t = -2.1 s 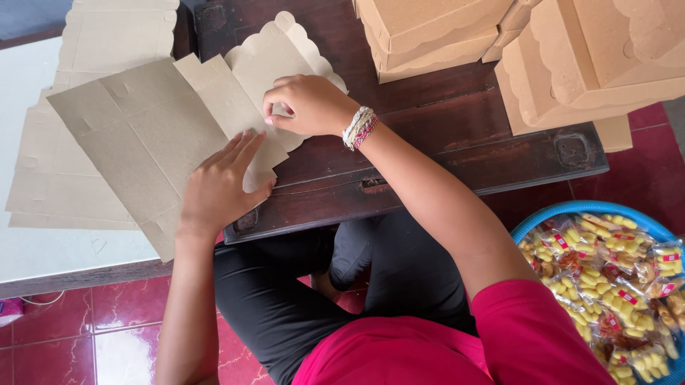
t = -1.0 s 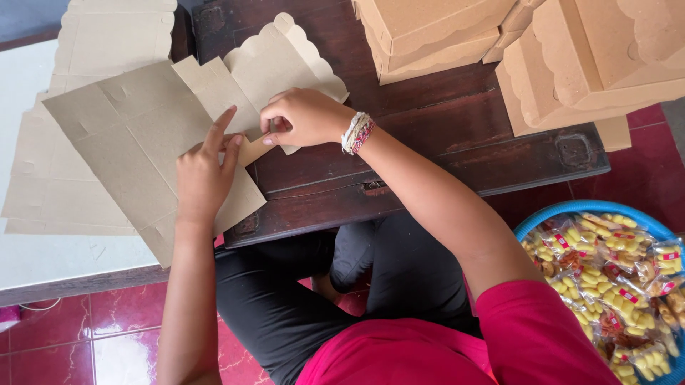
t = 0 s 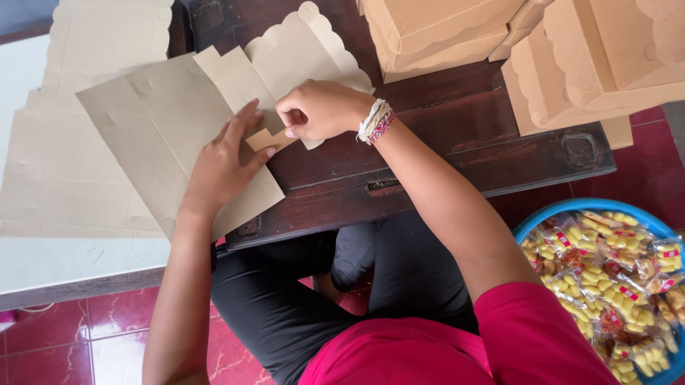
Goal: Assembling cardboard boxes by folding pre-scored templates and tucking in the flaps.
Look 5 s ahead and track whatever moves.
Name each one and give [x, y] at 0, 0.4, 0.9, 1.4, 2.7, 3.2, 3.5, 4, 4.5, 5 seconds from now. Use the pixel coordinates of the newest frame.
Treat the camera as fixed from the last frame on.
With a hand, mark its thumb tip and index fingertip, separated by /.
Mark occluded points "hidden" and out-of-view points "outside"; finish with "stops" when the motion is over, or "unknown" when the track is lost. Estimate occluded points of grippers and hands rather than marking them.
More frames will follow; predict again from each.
scalloped cardboard box template: [227, 113] [245, 95] [240, 96] stops
left hand: [273, 153]/[254, 103] [279, 139]/[277, 93] [273, 135]/[275, 103] [273, 133]/[273, 105] [269, 132]/[264, 94] [275, 132]/[272, 91] [273, 134]/[271, 94] [277, 132]/[276, 94] [277, 131]/[276, 90] [279, 130]/[274, 87]
right hand: [290, 134]/[297, 133] [301, 123]/[307, 123] [298, 119]/[302, 118] [296, 120]/[295, 114] [290, 121]/[291, 117] [296, 133]/[296, 115] [292, 131]/[295, 111] [293, 138]/[283, 108] [281, 142]/[272, 97] [281, 144]/[272, 96]

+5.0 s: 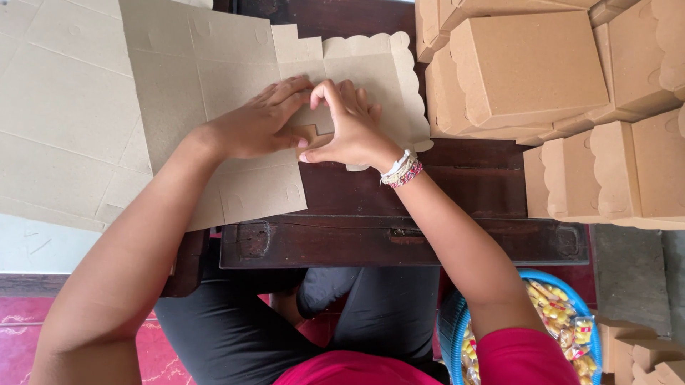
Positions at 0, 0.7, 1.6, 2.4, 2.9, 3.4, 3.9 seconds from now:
scalloped cardboard box template: [276, 101] [275, 100] [275, 103] [277, 107] [268, 78] [272, 119] [284, 182]
left hand: [310, 145]/[313, 97] [310, 146]/[314, 97] [307, 147]/[315, 102] [315, 161]/[326, 127] [288, 125]/[298, 136] [195, 132]/[192, 143] [218, 163]/[193, 160]
right hand: [309, 161]/[316, 109] [302, 162]/[316, 109] [317, 160]/[328, 104] [335, 104]/[348, 89] [374, 66]/[363, 81] [386, 77]/[377, 90] [346, 110]/[331, 106]

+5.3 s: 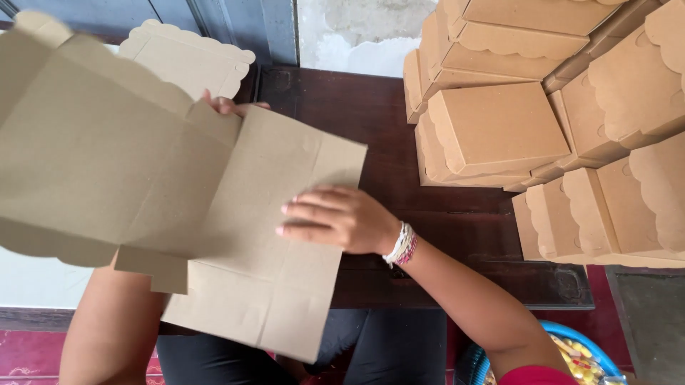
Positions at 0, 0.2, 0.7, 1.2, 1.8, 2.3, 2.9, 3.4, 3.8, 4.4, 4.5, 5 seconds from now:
scalloped cardboard box template: [209, 192] [214, 188] [284, 151] [287, 155] [276, 151] stops
left hand: [130, 91]/[177, 63] [132, 79]/[197, 66] [172, 73]/[153, 56] [298, 241]/[305, 208] [287, 198]/[292, 183] [280, 188]/[276, 171] [313, 196]/[319, 172] [312, 195]/[321, 170] [313, 195]/[321, 170] [305, 196]/[317, 170] [293, 193]/[314, 170] [295, 194]/[309, 161]
right hand: [297, 230]/[280, 232] [296, 227]/[279, 224] [337, 197]/[306, 192] [334, 214]/[323, 211] [331, 182]/[331, 145] [332, 171]/[326, 139] [340, 168]/[334, 141] [352, 171]/[348, 136] [342, 180]/[345, 129] [317, 197]/[324, 137] [316, 196]/[322, 137] [287, 211]/[294, 146]

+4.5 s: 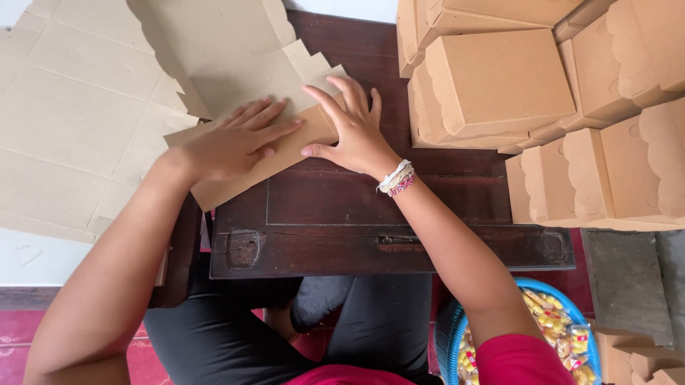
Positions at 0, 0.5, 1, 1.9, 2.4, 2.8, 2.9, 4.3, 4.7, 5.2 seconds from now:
left hand: [273, 150]/[295, 125] [275, 152]/[289, 114] [283, 158]/[297, 126] [264, 150]/[299, 122] [265, 149]/[297, 123] [263, 148]/[297, 122] [263, 150]/[298, 123] [271, 155]/[295, 131] [273, 158]/[282, 114] [286, 183]/[297, 121]
right hand: [298, 154]/[303, 86] [267, 170]/[272, 96] [244, 184]/[243, 109] [282, 161]/[297, 84] [305, 153]/[326, 74] [316, 146]/[338, 71] [318, 144]/[340, 70] [306, 130]/[300, 101] [296, 156]/[293, 118] [304, 161]/[305, 116]

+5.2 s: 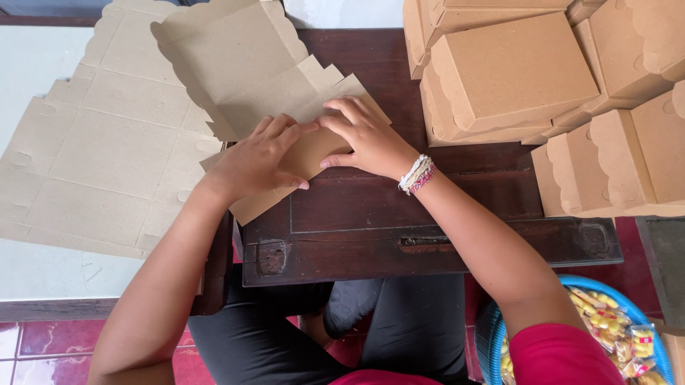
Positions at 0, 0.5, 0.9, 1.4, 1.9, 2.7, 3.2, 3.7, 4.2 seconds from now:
left hand: [307, 191]/[312, 131] [310, 191]/[309, 132] [302, 188]/[311, 131] [305, 191]/[313, 132] [309, 193]/[312, 134] [280, 211]/[312, 144] [307, 193]/[318, 142] [313, 196]/[318, 139] [311, 201]/[308, 125]
right hand: [322, 169]/[320, 126] [317, 167]/[314, 125] [316, 168]/[309, 120] [328, 163]/[327, 95] [336, 157]/[339, 90] [338, 149]/[345, 92] [337, 148]/[345, 91] [338, 149]/[346, 92] [342, 153]/[344, 104]

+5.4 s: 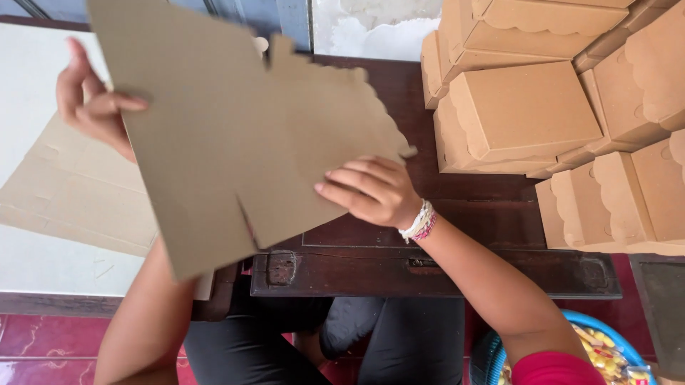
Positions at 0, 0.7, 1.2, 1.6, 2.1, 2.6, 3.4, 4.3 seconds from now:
scalloped cardboard box template: [257, 139] [321, 151] [320, 151] [318, 148] [319, 143] stops
left hand: [107, 131]/[100, 141] [281, 218]/[286, 187] [298, 205]/[288, 187] [279, 209]/[283, 187] [275, 171]/[277, 168] [274, 158]/[270, 155] [278, 160]/[283, 149] [300, 191]/[295, 146]
right hand: [325, 186]/[318, 186] [323, 207]/[320, 211] [311, 214]/[307, 207] [311, 193]/[318, 198] [316, 173]/[317, 140] [316, 175]/[312, 175] [305, 192]/[320, 174] [299, 190]/[319, 177]

